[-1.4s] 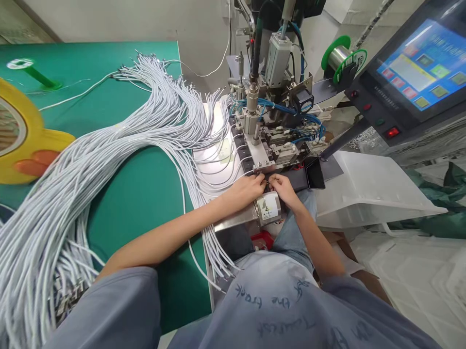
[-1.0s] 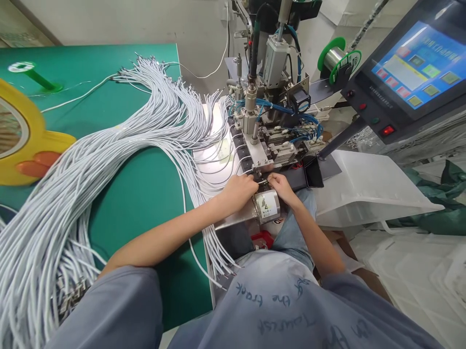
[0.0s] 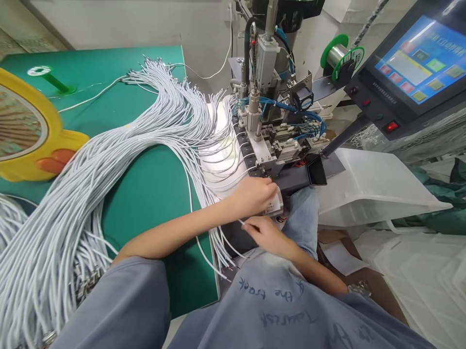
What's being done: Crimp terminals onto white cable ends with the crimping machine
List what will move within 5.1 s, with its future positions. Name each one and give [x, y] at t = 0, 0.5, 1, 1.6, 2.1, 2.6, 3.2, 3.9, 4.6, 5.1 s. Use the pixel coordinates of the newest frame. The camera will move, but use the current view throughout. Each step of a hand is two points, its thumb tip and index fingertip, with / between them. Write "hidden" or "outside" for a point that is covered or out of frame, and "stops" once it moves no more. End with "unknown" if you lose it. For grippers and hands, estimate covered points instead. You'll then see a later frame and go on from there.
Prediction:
white cable: [239, 219] [255, 187] [258, 182] [258, 182] [251, 178] [244, 177] [241, 176] [241, 176] [234, 177] [231, 174]
left hand: [270, 190]/[266, 193] [272, 186]/[277, 187] [273, 181]/[277, 185] [275, 183]/[275, 187] [261, 178]/[267, 181] [259, 181]/[260, 184] [258, 181]/[265, 181] [257, 181]/[264, 181] [250, 180]/[252, 184] [245, 175]/[247, 177]
right hand: [246, 225]/[247, 234] [282, 183]/[279, 184] [281, 178]/[277, 180] [282, 177]/[277, 178] [278, 176]/[278, 184] [275, 174]/[271, 177] [272, 175]/[271, 177] [271, 173]/[271, 176] [285, 171]/[285, 178] [224, 240]/[227, 249]

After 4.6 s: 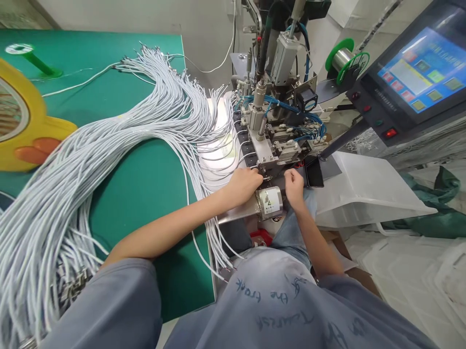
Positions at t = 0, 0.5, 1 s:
white cable: hidden [220, 234] [251, 195]
left hand: [250, 179]/[252, 184] [245, 173]/[247, 176] [289, 201]/[289, 198]
right hand: [285, 171]/[285, 179] [221, 240]/[224, 249] [274, 204]/[273, 204]

